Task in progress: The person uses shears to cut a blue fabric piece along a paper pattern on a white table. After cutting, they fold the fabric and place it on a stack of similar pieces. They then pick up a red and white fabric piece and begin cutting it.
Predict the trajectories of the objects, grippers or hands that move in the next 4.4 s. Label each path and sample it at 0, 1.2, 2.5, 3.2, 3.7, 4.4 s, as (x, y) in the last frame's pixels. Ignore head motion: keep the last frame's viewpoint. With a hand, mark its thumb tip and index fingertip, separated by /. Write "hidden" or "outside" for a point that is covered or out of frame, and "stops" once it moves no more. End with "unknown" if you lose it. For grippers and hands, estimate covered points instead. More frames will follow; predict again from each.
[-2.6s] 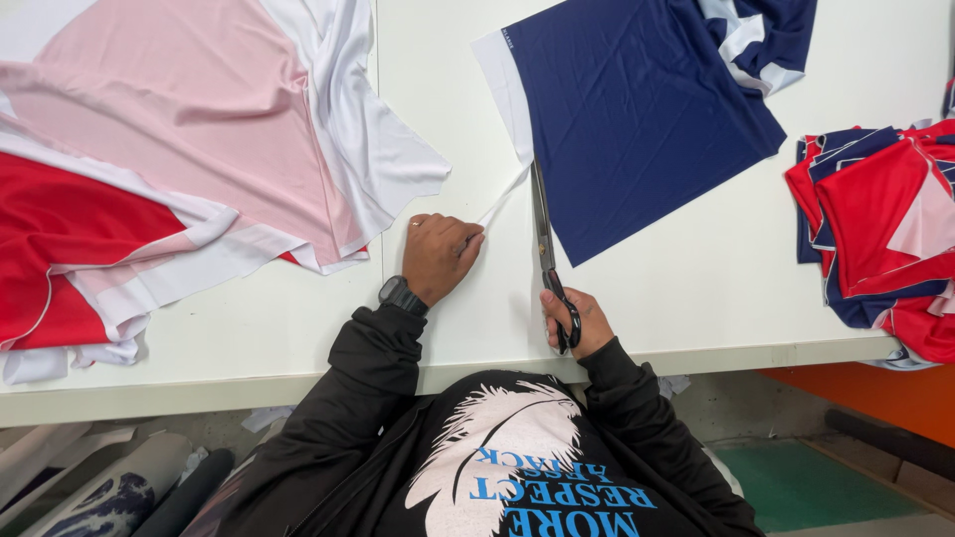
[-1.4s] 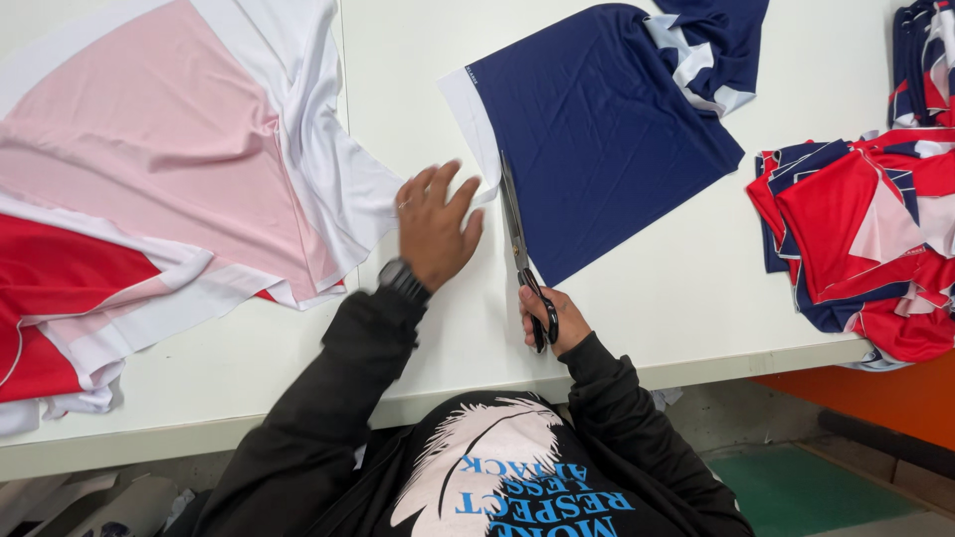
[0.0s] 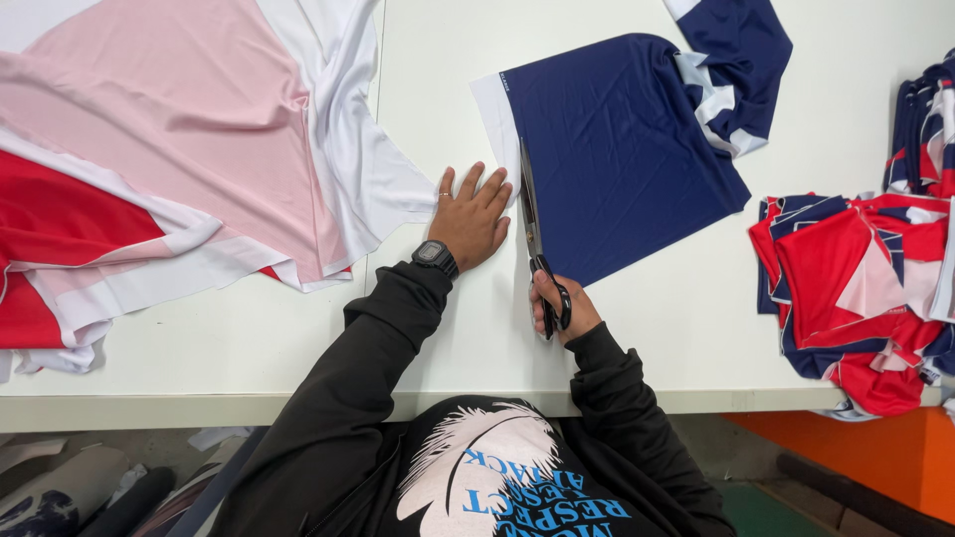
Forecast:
black-handled shears: (536, 243) (539, 212) (530, 187) (526, 173) (524, 166) (579, 156)
white fabric trim strip: (501, 137) (497, 133) (486, 129) (486, 135) (485, 132) (482, 195)
left hand: (503, 221)/(508, 185) (498, 217)/(499, 182) (497, 193)/(493, 160) (485, 167)/(477, 126) (485, 166)/(476, 125) (485, 217)/(482, 209)
right hand: (540, 270)/(536, 299) (540, 246)/(550, 271) (539, 214)/(544, 244) (537, 199)/(543, 229) (536, 191)/(540, 223) (567, 223)/(579, 230)

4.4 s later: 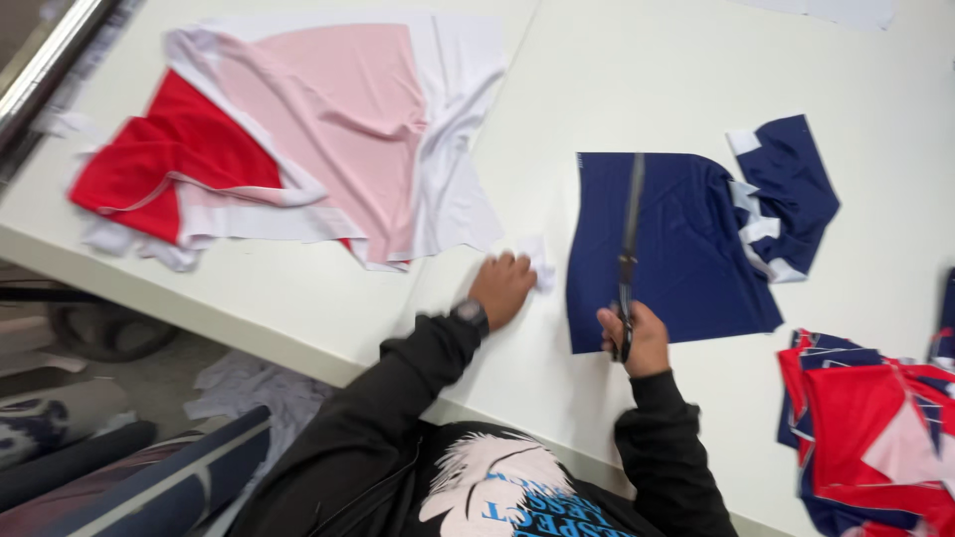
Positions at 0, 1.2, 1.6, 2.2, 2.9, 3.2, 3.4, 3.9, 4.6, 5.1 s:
black-handled shears: (627, 260) (691, 356) outside (819, 302) (793, 184) (785, 205) (784, 220) (807, 198) (676, 409) (637, 394)
navy fabric panel: (664, 246) (681, 373) (748, 364) stops
navy fabric panel with white border: (785, 194) (785, 194) (785, 194) (647, 235) (643, 223) (695, 230) (687, 245) (670, 223) stops
left hand: (529, 286)/(529, 279) (649, 371)/(651, 346) (811, 321)/(821, 306) (572, 304)/(573, 296) (491, 319)/(464, 309) (650, 249)/(655, 229) (636, 193)/(624, 186) (608, 307)/(614, 277) (572, 350)/(571, 320) (574, 348)/(573, 317)
right hand: (602, 313)/(610, 324) (699, 412)/(720, 406) outside (813, 358)/(842, 350) (775, 238)/(808, 240) (773, 257)/(802, 254) (779, 268)/(804, 260) (790, 251)/(819, 244) (713, 472)/(691, 473) (662, 442)/(661, 457)

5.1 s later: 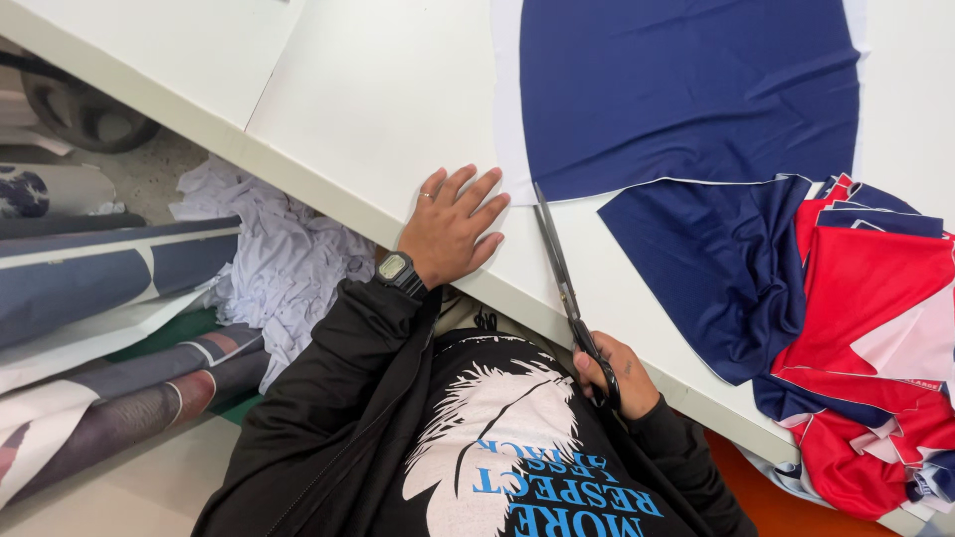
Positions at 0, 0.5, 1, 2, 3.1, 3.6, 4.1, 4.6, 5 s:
black-handled shears: (567, 295) (566, 292) (565, 295) (563, 275) (555, 251) (553, 250) (561, 254) (559, 239) (561, 242)
left hand: (497, 235)/(503, 196) (498, 235)/(504, 195) (500, 235)/(507, 195) (506, 238)/(513, 198) (508, 240)/(515, 198) (510, 239)/(517, 198) (511, 206)/(524, 165) (514, 213)/(527, 170) (515, 213)/(528, 170)
right hand: (576, 353)/(576, 363) (569, 346)/(576, 360) (562, 349)/(572, 363) (562, 328)/(567, 346) (556, 299)/(558, 325) (548, 301)/(555, 325) (561, 300)/(560, 328) (559, 288)/(558, 313) (553, 292)/(557, 317)

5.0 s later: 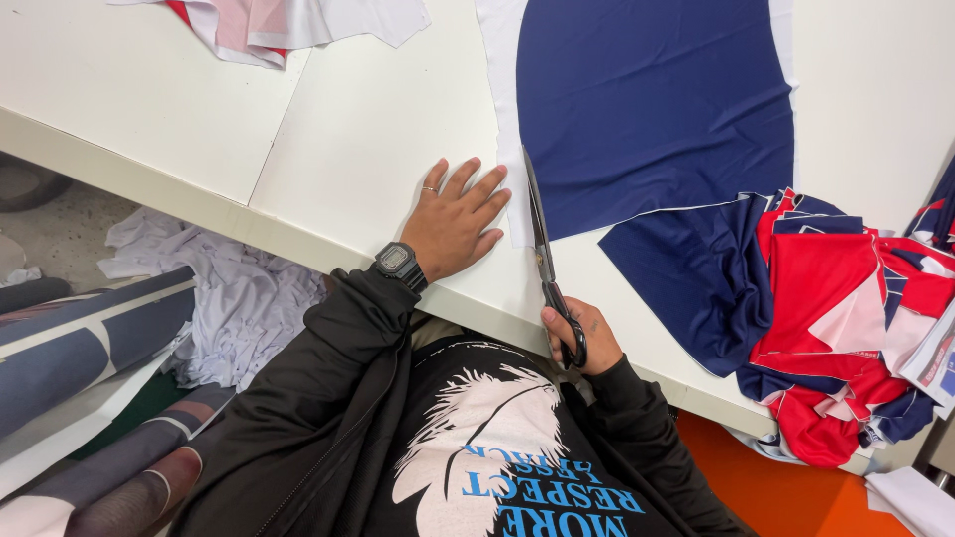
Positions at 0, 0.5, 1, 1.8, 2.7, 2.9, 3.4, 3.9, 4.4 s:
black-handled shears: (543, 257) (540, 242) (536, 233) (538, 227) (529, 220) (532, 217) (534, 200) stops
left hand: (497, 234)/(505, 192) (498, 236)/(506, 194) (499, 236)/(507, 194) (500, 203)/(508, 159) (502, 202)/(512, 157) (503, 179)/(514, 132) (501, 174)/(512, 129) (502, 173)/(515, 126) (503, 152)/(518, 108)
right hand: (543, 307)/(547, 329) (544, 287)/(545, 314) (537, 276)/(537, 304) (541, 271)/(539, 300) (519, 262)/(518, 288) (531, 261)/(525, 290) (530, 239)/(529, 270) (519, 237)/(517, 262) (523, 236)/(515, 267)

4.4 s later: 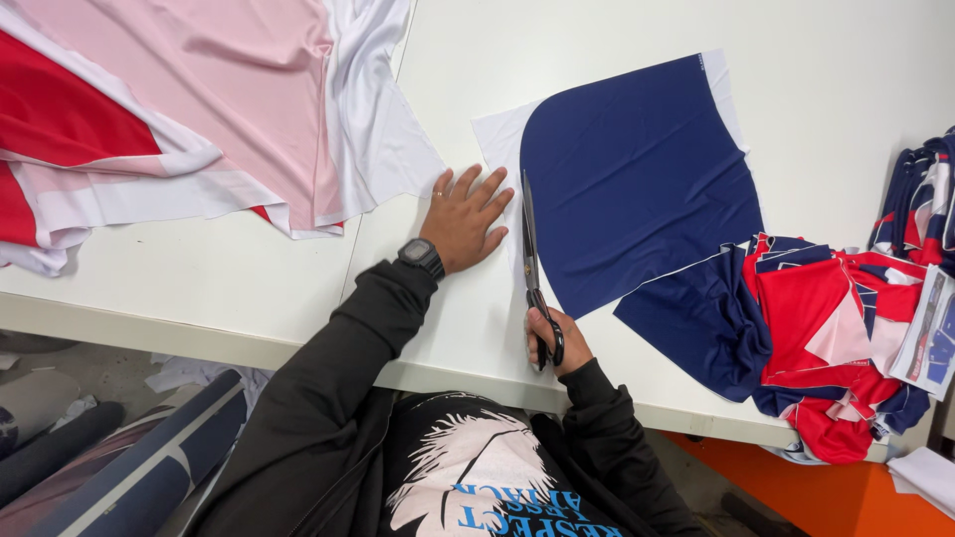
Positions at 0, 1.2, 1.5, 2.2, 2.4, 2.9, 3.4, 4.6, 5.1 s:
black-handled shears: (531, 270) (516, 242) (520, 246) (529, 229) (528, 228) (518, 225) (529, 268) (535, 347) (538, 311)
white fabric trim strip: (501, 149) (501, 149) (501, 149) (501, 149) (501, 149) (501, 149) (517, 153) (541, 266) (539, 254)
left hand: (500, 232)/(507, 193) (496, 220)/(504, 182) (497, 207)/(509, 168) (496, 208)/(503, 171) (496, 208)/(503, 172) (497, 206)/(504, 168) (494, 200)/(502, 165) (509, 289)/(526, 257) (510, 285)/(524, 252)
right hand: (531, 306)/(529, 333) (505, 276)/(505, 302) (519, 278)/(508, 306) (524, 263)/(513, 292) (522, 262)/(514, 291) (504, 255)/(495, 284) (499, 306)/(504, 320) (527, 388)/(517, 403) (532, 347)/(518, 368)

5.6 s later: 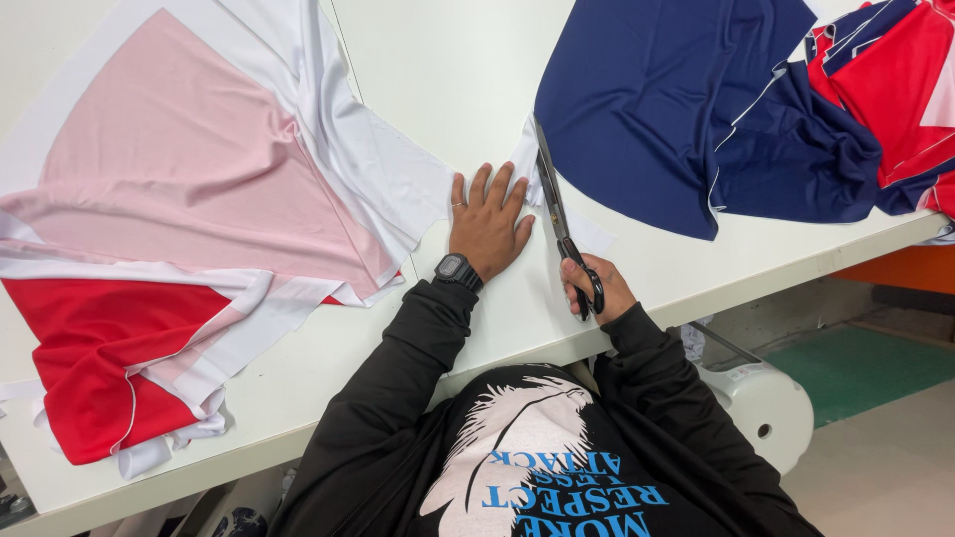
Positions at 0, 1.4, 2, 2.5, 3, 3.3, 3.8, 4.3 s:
black-handled shears: (558, 218) (536, 205) (532, 200) (528, 199) (529, 198) (528, 199) (600, 252) (593, 157)
white fabric trim strip: (525, 172) (523, 162) (523, 153) (522, 152) (523, 151) (520, 153) (532, 192) (407, 350)
left hand: (528, 219)/(522, 179) (517, 210)/(515, 178) (508, 211)/(515, 174) (511, 216)/(515, 169) (512, 215)/(517, 170) (511, 215)/(515, 171) (533, 224)/(527, 201) (408, 315)/(404, 310)
right hand: (565, 257)/(566, 283) (535, 242)/(531, 271) (525, 237)/(521, 266) (517, 235)/(513, 263) (515, 234)/(510, 260) (514, 235)/(510, 260) (588, 304)/(582, 315) (622, 207)/(647, 192)

